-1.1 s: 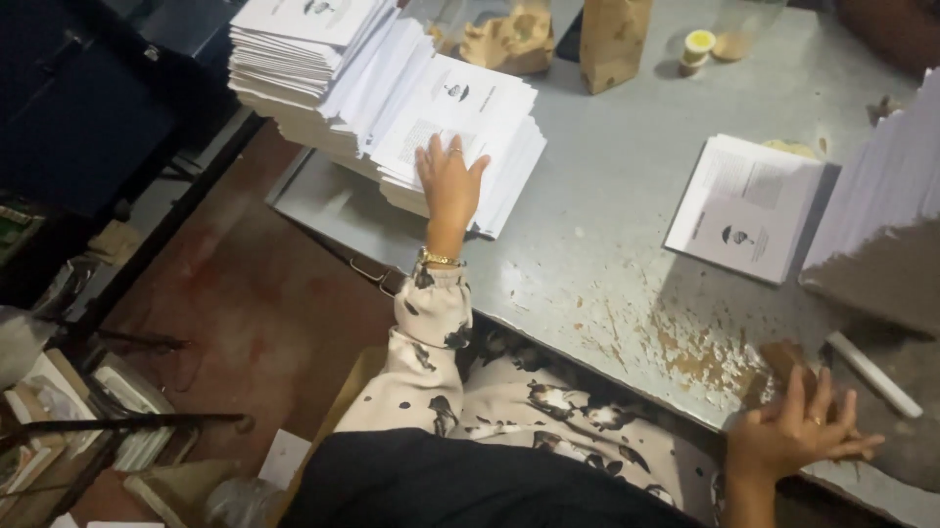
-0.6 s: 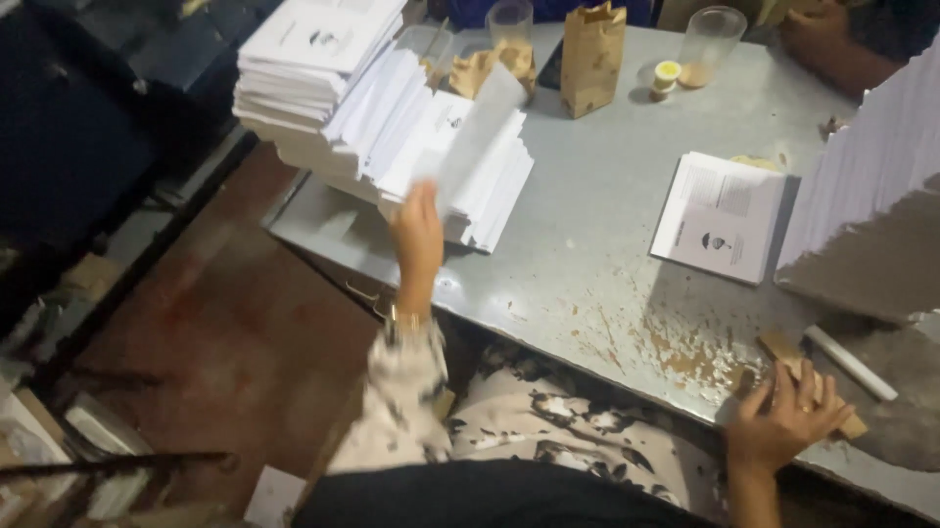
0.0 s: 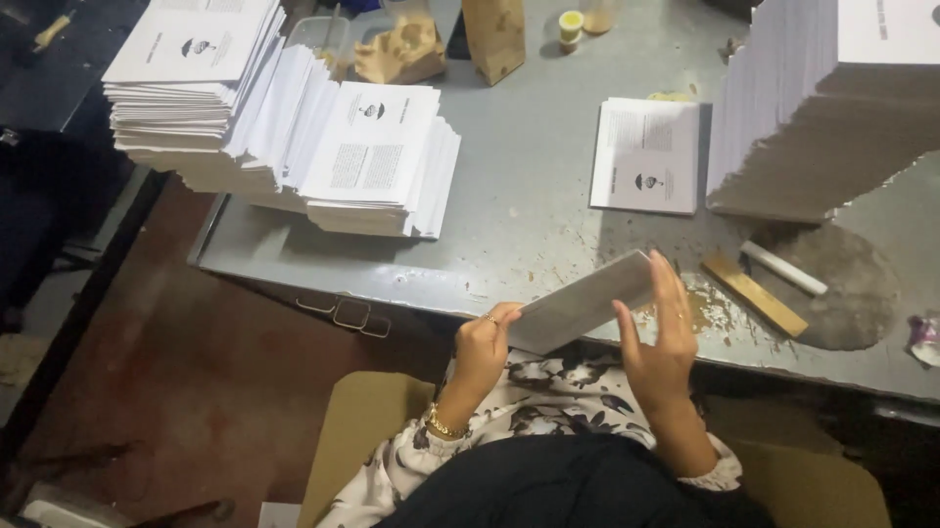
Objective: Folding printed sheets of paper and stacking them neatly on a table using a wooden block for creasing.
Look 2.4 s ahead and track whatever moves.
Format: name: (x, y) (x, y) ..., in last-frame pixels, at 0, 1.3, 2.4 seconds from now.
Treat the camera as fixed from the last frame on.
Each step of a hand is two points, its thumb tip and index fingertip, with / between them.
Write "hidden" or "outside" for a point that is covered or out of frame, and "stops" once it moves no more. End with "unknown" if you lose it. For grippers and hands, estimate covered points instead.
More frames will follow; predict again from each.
printed paper sheet: (579, 304) (596, 274) (589, 307)
left hand: (516, 314)/(524, 314) (509, 313)/(492, 286) (535, 313)/(521, 343)
right hand: (617, 300)/(649, 263) (673, 326)/(668, 335) (608, 322)/(606, 289)

